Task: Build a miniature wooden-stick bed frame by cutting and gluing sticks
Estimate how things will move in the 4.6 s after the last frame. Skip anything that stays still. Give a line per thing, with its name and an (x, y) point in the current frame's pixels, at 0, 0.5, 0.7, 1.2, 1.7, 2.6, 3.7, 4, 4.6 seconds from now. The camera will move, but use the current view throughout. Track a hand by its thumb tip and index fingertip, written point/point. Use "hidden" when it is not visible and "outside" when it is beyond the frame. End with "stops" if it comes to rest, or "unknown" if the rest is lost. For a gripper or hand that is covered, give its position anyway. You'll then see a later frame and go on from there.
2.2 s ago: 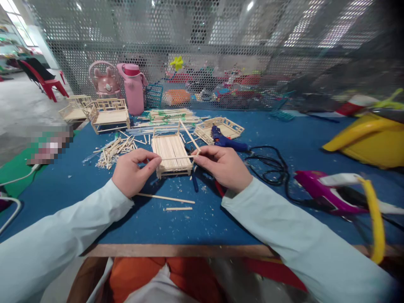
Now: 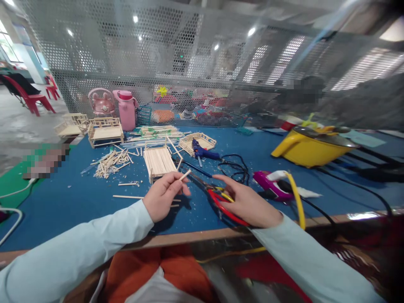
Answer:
thin wooden stick: (181, 178) (177, 175) (176, 179) (176, 181) (178, 182) (178, 183) (179, 181) (179, 182) (180, 187)
scissors with red and yellow handles: (208, 189) (200, 191) (197, 192) (197, 192) (196, 193) (195, 194) (196, 193) (196, 193) (213, 188)
left hand: (186, 179)/(187, 184) (182, 175)/(186, 181) (183, 178)/(184, 188) (184, 182)/(185, 190) (180, 184)/(186, 189) (179, 185)/(188, 189) (179, 182)/(185, 185) (180, 185)/(187, 187) (182, 187)/(190, 187)
right hand: (219, 200)/(210, 178) (194, 206)/(192, 190) (188, 215)/(188, 190) (189, 223)/(186, 186) (189, 233)/(186, 185) (189, 237)/(185, 184) (188, 228)/(185, 186) (189, 233)/(185, 187) (207, 200)/(211, 188)

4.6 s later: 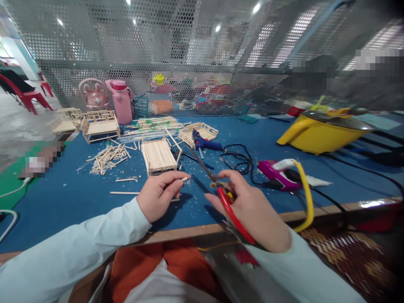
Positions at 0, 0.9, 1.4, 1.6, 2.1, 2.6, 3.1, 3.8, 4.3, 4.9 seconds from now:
thin wooden stick: (180, 181) (168, 162) (165, 161) (164, 160) (163, 159) (163, 162) (164, 160) stops
left hand: (182, 181)/(190, 180) (164, 165)/(172, 146) (139, 154)/(147, 154) (148, 159)/(151, 158) (150, 161)/(150, 163) (149, 162)/(149, 162) (152, 160)/(148, 157) stops
right hand: (209, 193)/(213, 181) (182, 158)/(181, 160) (181, 157)/(180, 159) (181, 157)/(180, 159) (185, 160)/(185, 147) (174, 163)/(176, 158) (173, 166)/(173, 159) (177, 159)/(177, 158) stops

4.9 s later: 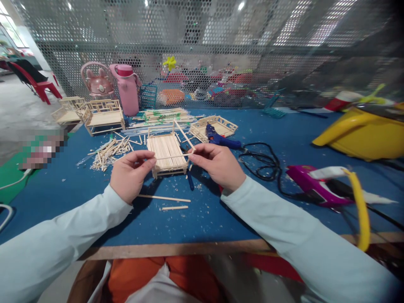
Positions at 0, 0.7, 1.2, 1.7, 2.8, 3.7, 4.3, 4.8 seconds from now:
thin wooden stick: (172, 157) (172, 157) (173, 157) (173, 157) (172, 157) (173, 157) (174, 155) (164, 141)
scissors with red and yellow handles: (225, 193) (225, 193) (225, 193) (225, 193) (225, 193) (225, 193) (220, 177) (238, 189)
left hand: (156, 159)/(154, 156) (156, 160)/(156, 160) (154, 158)/(156, 161) (155, 158)/(157, 161) (157, 160)/(156, 163) (156, 160)/(158, 163) (157, 159)/(157, 162) (148, 151)/(150, 154)
right hand: (188, 156)/(188, 155) (188, 155)/(188, 156) (191, 158)/(189, 154) (188, 156)/(187, 156) (188, 155)/(188, 159) (220, 146)/(219, 140) (231, 188)/(231, 182) (246, 204)/(239, 182)

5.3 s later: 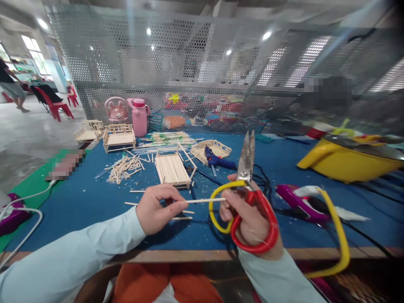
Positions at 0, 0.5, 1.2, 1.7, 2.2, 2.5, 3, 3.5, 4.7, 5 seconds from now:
thin wooden stick: (203, 200) (185, 214) (181, 200) (183, 200) (182, 202) (183, 200) (185, 202) (183, 181) (177, 174) (178, 174)
scissors with red and yellow handles: (244, 178) (198, 192) (203, 205) (200, 206) (202, 214) (209, 205) (232, 206) hidden (221, 192) (221, 192)
left hand: (187, 203)/(185, 207) (199, 215)/(195, 224) (188, 202)/(191, 204) (185, 204)/(193, 201) (185, 206)/(192, 214) (190, 201)/(193, 201) (183, 203)/(195, 197) (181, 185)/(191, 173) (165, 175)/(166, 177) (164, 175)/(165, 178)
right hand: (225, 188)/(226, 176) (191, 202)/(191, 187) (193, 230)/(194, 199) (191, 234)/(192, 198) (207, 221)/(193, 211) (205, 210)/(199, 199) (241, 216)/(235, 209) (195, 183)/(191, 183) (191, 174)/(189, 175) (195, 179)/(192, 173)

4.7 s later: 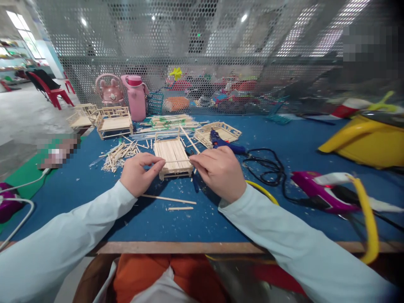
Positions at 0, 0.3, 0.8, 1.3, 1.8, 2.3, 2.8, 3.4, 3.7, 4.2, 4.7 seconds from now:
left hand: (163, 162)/(165, 164) (162, 162)/(164, 165) (161, 162)/(164, 165) (162, 161)/(164, 165) (152, 153)/(160, 156) (163, 164)/(162, 163) (162, 162)/(163, 165) stops
right hand: (193, 161)/(190, 161) (198, 166)/(194, 159) (192, 160)/(191, 161) (192, 159)/(192, 160) (192, 159)/(192, 160) (193, 159)/(193, 160) (199, 162)/(195, 158) (227, 148)/(229, 149) (231, 197)/(225, 189) (226, 165)/(223, 169) (232, 153)/(226, 142)

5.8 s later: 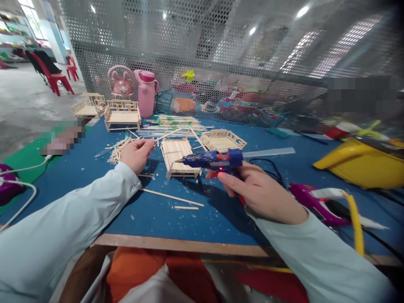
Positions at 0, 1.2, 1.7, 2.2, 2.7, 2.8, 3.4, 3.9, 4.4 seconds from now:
thin wooden stick: (167, 135) (169, 137) (170, 137) (177, 142) (181, 147) stops
blue hot glue gun: (215, 161) (210, 158) (219, 159) (248, 186) (232, 191) (231, 190) stops
left hand: (157, 139)/(155, 146) (156, 141)/(157, 147) (157, 141)/(158, 147) (165, 147)/(165, 149) (169, 152)/(167, 154) (169, 153)/(167, 154) (168, 153)/(167, 154) stops
right hand: (215, 172)/(226, 190) (214, 167)/(217, 177) (218, 168)/(223, 180) (247, 195)/(242, 178) (242, 203)/(233, 183) (241, 202)/(233, 181) (239, 203)/(232, 180) (237, 203)/(230, 183) (237, 202)/(230, 183)

